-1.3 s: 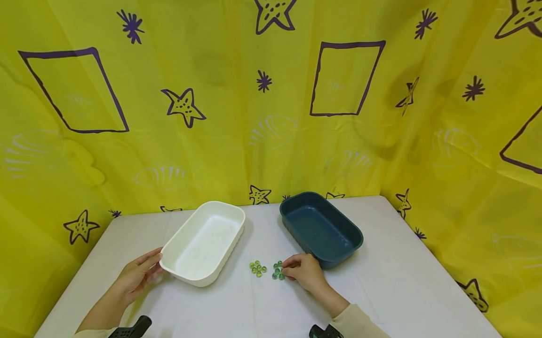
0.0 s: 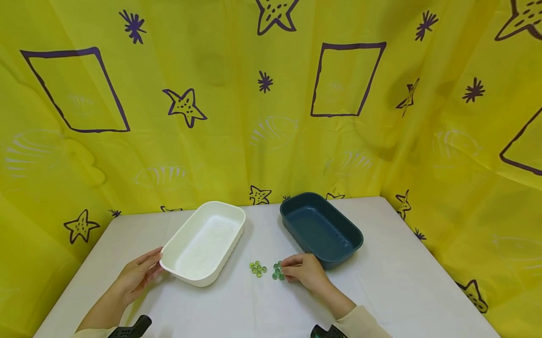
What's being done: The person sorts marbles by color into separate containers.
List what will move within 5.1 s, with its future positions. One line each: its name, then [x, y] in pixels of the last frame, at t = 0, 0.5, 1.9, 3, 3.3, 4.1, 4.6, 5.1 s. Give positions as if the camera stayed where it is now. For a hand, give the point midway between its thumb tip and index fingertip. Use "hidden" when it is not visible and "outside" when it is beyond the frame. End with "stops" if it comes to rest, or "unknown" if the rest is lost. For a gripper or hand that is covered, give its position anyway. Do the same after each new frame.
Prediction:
green glass marble: [280, 267] [277, 266] [252, 260] [228, 253] [221, 253] [207, 253] [200, 250] [193, 251]
right hand: [285, 270] [281, 268] [256, 260] [232, 255] [224, 254] [211, 256] [203, 253] [196, 254]

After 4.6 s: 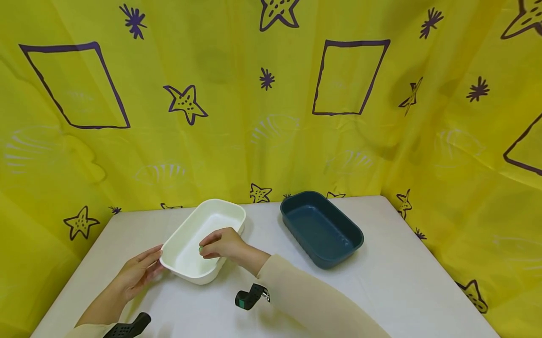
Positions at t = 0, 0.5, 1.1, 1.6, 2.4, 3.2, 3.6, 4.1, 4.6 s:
green glass marble: [201, 249] [194, 250] [192, 248] [192, 265] [192, 265] hidden hidden hidden hidden
right hand: [204, 251] [196, 252] [194, 250] [193, 251] [222, 234] [277, 261] [283, 272] [283, 276] [283, 277]

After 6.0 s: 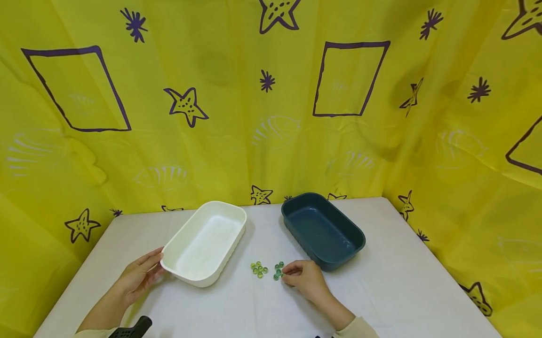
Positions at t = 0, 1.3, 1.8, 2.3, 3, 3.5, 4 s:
green glass marble: [282, 274] [276, 269] [267, 265] [253, 261] [234, 256] [226, 252] [218, 249]
right hand: [286, 278] [279, 270] [271, 266] [255, 261] [238, 256] [230, 251] [222, 248]

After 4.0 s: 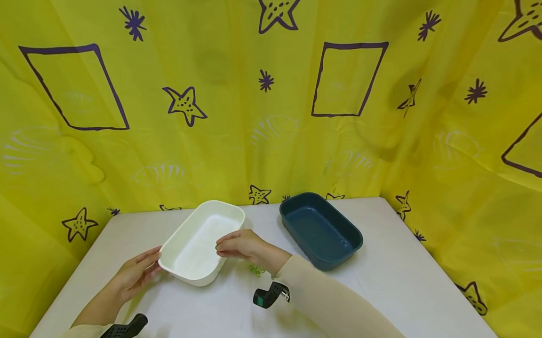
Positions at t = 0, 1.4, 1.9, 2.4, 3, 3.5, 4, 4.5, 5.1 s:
green glass marble: [217, 248] [197, 248] [189, 251] [186, 256] [206, 272] stops
right hand: [220, 247] [198, 248] [191, 252] [189, 256] [187, 248] [238, 239] [276, 259] [284, 261] [283, 263]

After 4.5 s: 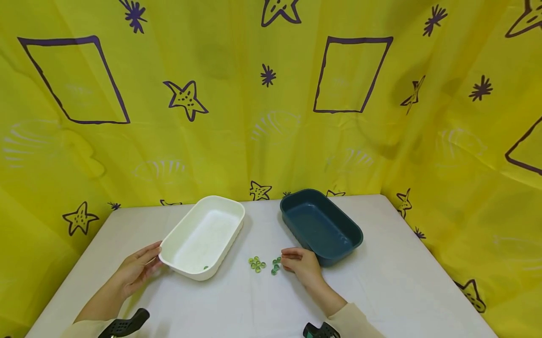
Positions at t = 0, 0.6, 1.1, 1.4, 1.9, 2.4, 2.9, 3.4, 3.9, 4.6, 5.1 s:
green glass marble: [279, 259] [279, 259] [278, 258] [278, 258] [279, 258] [279, 258] [279, 258] [278, 258] [275, 257] [266, 250] [256, 247]
right hand: [285, 258] [283, 259] [282, 260] [282, 261] [281, 261] [282, 261] [282, 261] [282, 260] [279, 259] [269, 252] [260, 247]

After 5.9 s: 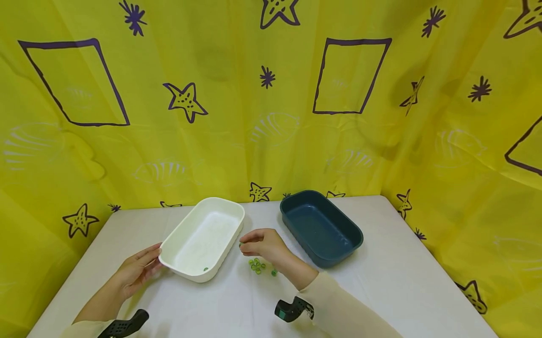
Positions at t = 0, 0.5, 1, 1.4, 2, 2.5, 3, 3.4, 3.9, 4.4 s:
green glass marble: [240, 245] [234, 248] [229, 248] [223, 248] [215, 248] [205, 246] [201, 246] [199, 244] [194, 246] [191, 247]
right hand: [244, 246] [238, 247] [232, 248] [225, 248] [218, 249] [208, 247] [203, 247] [201, 245] [197, 247] [196, 248]

